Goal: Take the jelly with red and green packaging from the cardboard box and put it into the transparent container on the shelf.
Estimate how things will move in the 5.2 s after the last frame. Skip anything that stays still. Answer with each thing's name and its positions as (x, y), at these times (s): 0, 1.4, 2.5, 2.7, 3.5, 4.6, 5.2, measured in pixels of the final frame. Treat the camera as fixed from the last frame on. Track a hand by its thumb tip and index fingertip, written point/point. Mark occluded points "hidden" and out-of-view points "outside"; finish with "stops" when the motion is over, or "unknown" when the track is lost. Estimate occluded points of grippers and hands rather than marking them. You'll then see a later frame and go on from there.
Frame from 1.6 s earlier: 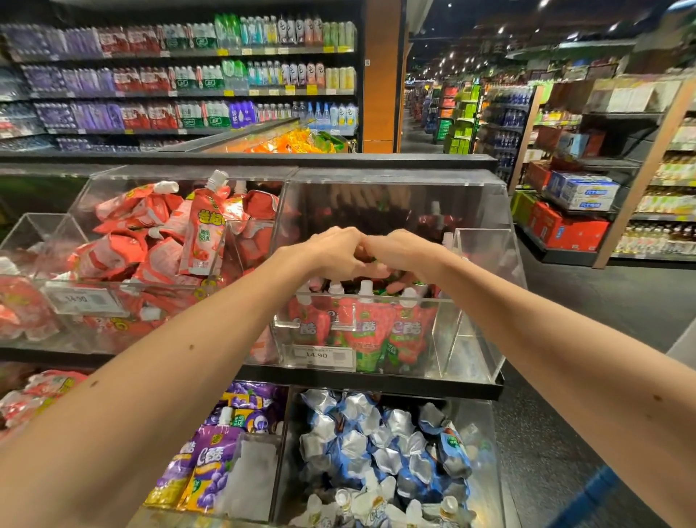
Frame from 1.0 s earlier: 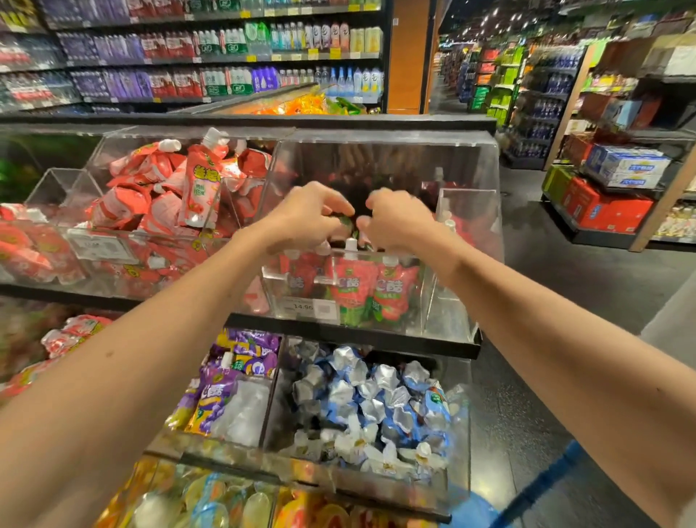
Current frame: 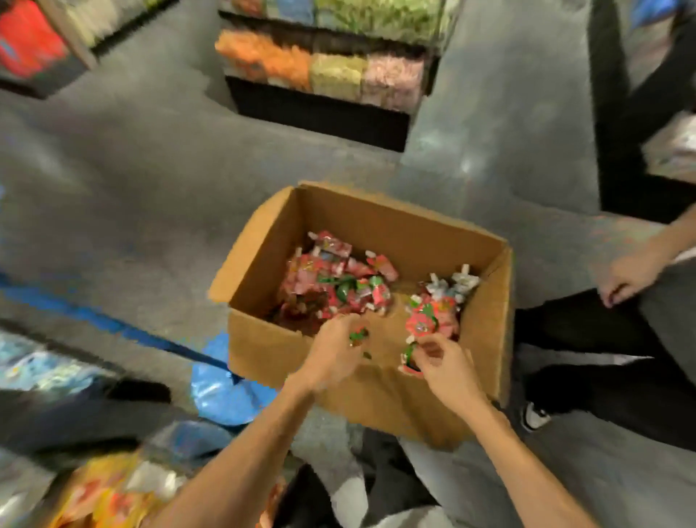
red and green jelly pouch: hidden (346, 342) (358, 293) (341, 273) hidden hidden hidden
red and green jelly pouch: hidden hidden (346, 268) (322, 248) hidden hidden hidden
red jelly pouch with cartoon face: hidden (404, 349) (397, 285) (386, 253) hidden hidden hidden
left hand: (364, 342)/(366, 330) (356, 359)/(363, 350) (344, 271)/(347, 273) (319, 252)/(328, 255) unknown
right hand: (415, 353)/(414, 347) (417, 356)/(410, 335) (377, 289)/(383, 300) (362, 269)/(357, 265) unknown

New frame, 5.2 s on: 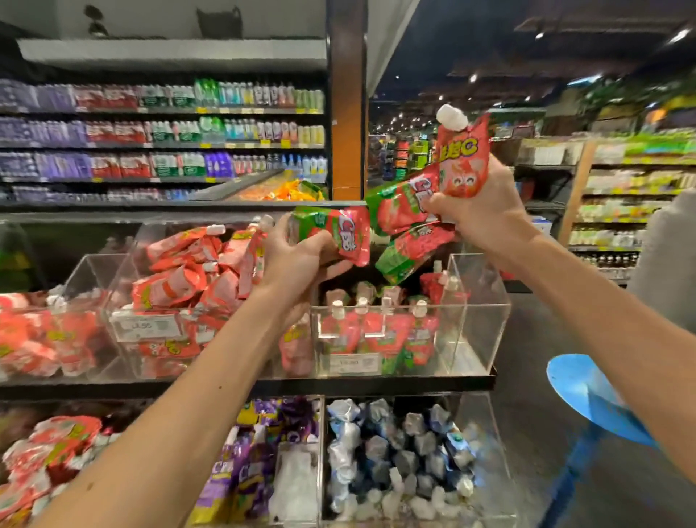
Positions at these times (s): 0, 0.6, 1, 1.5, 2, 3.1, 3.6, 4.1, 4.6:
red and green jelly pouch: (333, 230) (411, 255) (421, 283) (420, 274) (420, 274) hidden hidden hidden hidden
red and green jelly pouch: (413, 250) (460, 232) (460, 234) (421, 241) (384, 248) hidden (373, 288) hidden hidden
red and green jelly pouch: (406, 202) (453, 188) (454, 198) (422, 192) (397, 231) (382, 273) (378, 256) hidden hidden
red jelly pouch with cartoon face: (462, 159) (504, 155) (503, 168) (483, 166) (439, 201) (417, 233) (422, 229) (432, 249) (392, 248)
left hand: (334, 242)/(312, 215) (410, 259)/(412, 248) (424, 302)/(418, 274) (403, 276)/(402, 245) (371, 257)/(367, 227) (366, 298)/(366, 255) (360, 258)/(370, 244) (379, 281)/(371, 263) (359, 247)/(374, 246)
right hand: (420, 200)/(441, 169) (476, 181)/(495, 162) (475, 192)/(494, 178) (440, 190)/(459, 181) (410, 228)/(424, 214) (394, 260)/(402, 252) (396, 252)/(401, 246) (434, 222)/(408, 250) (388, 233)/(375, 244)

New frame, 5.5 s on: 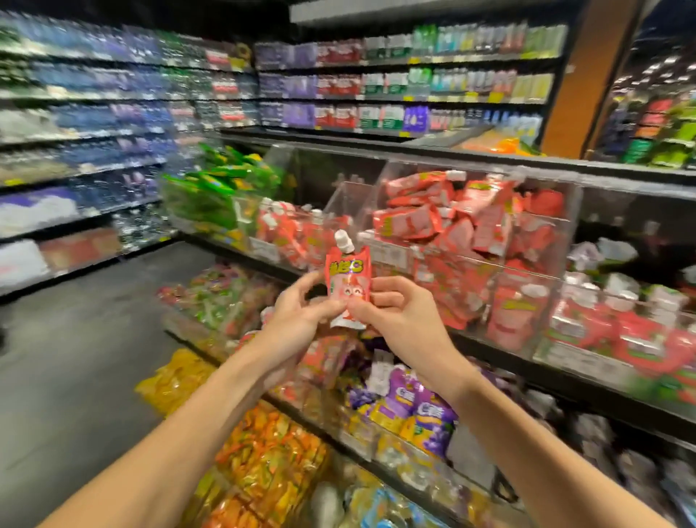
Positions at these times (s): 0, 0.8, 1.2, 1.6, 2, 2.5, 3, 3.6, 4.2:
red jelly pouch with cartoon face: (348, 280) (244, 179) (288, 187) (307, 211) (295, 210) hidden hidden hidden hidden
left hand: (349, 305)/(347, 275) (245, 197)/(250, 182) (294, 181)/(298, 187) (306, 205)/(310, 207) (288, 191)/(301, 194) (257, 401)/(273, 395) unknown
right hand: (345, 304)/(361, 293) (243, 177)/(266, 186) (292, 189)/(297, 183) (316, 209)/(319, 211) (301, 193)/(304, 204) (250, 458)/(256, 462) unknown

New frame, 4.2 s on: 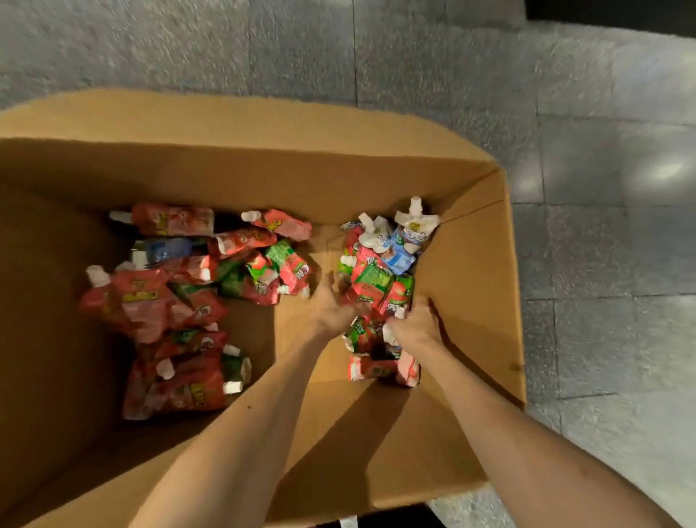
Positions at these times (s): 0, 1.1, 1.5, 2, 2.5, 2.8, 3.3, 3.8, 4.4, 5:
red and green jelly pouch: hidden hidden hidden (356, 335) (329, 288) (239, 495) hidden hidden hidden hidden
red and green jelly pouch: (370, 279) (363, 278) (385, 278) (355, 305) (288, 242) outside hidden hidden hidden hidden
red and green jelly pouch: hidden (345, 238) (353, 247) (315, 272) (71, 338) hidden hidden hidden hidden hidden
left hand: (371, 312)/(335, 279) (364, 236)/(328, 231) (370, 245)/(332, 251) (331, 271)/(313, 279) (54, 350)/(101, 318) unknown
right hand: (387, 324)/(405, 306) (348, 285)/(362, 278) (373, 270)/(394, 277) (341, 284)/(362, 294) (261, 242)/(283, 234) unknown

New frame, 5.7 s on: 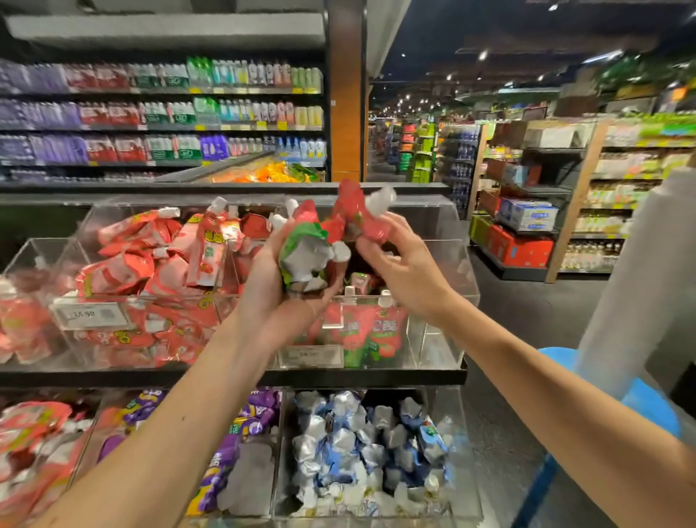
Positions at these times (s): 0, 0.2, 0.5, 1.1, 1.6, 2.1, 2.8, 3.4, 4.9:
red and green jelly pouch: (362, 213) (376, 245) (362, 258) (349, 262) (358, 259) hidden hidden hidden hidden
red and green jelly pouch: (335, 232) (329, 253) (315, 248) (309, 248) (325, 253) (362, 251) (377, 219) (376, 234) hidden
red and green jelly pouch: (307, 219) (302, 238) (283, 232) (274, 227) (296, 227) (325, 216) (342, 190) (354, 209) (273, 215)
red and green jelly pouch: (304, 256) (302, 273) (284, 266) (277, 262) (290, 265) (315, 255) (325, 224) (338, 247) (273, 252)
left hand: (308, 217)/(338, 232) (300, 235)/(318, 252) (283, 231)/(295, 247) (283, 230)/(295, 245) (295, 234)/(313, 252) (315, 217)/(324, 232) (328, 187)/(335, 205) (340, 212)/(341, 222) (268, 211)/(249, 236)
right hand: (356, 240)/(350, 222) (383, 228)/(368, 248) (355, 248)/(359, 260) (347, 241)/(369, 260) (337, 229)/(348, 254) (357, 260)/(353, 257) (400, 215)/(388, 210) (361, 216)/(360, 229) (294, 218)/(298, 243)

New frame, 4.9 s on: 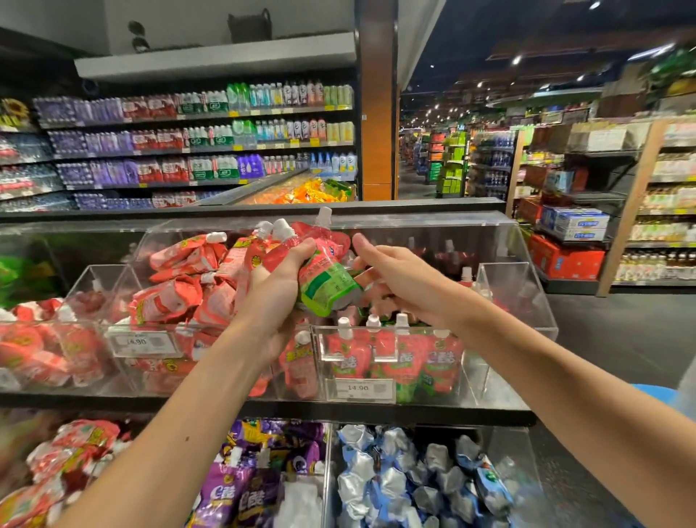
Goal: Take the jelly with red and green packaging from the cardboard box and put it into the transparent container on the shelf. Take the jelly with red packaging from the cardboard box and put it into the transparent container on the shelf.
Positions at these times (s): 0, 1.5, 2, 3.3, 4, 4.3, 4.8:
red and green jelly pouch: (325, 242) (408, 264) (447, 278) hidden hidden hidden hidden
red and green jelly pouch: (322, 279) (379, 261) (417, 272) hidden hidden hidden hidden
left hand: (319, 237)/(296, 261) (367, 269)/(390, 253) (426, 297)/(433, 295) outside outside outside outside
right hand: (347, 244)/(348, 268) (405, 261)/(426, 248) (459, 327)/(456, 331) outside outside outside outside

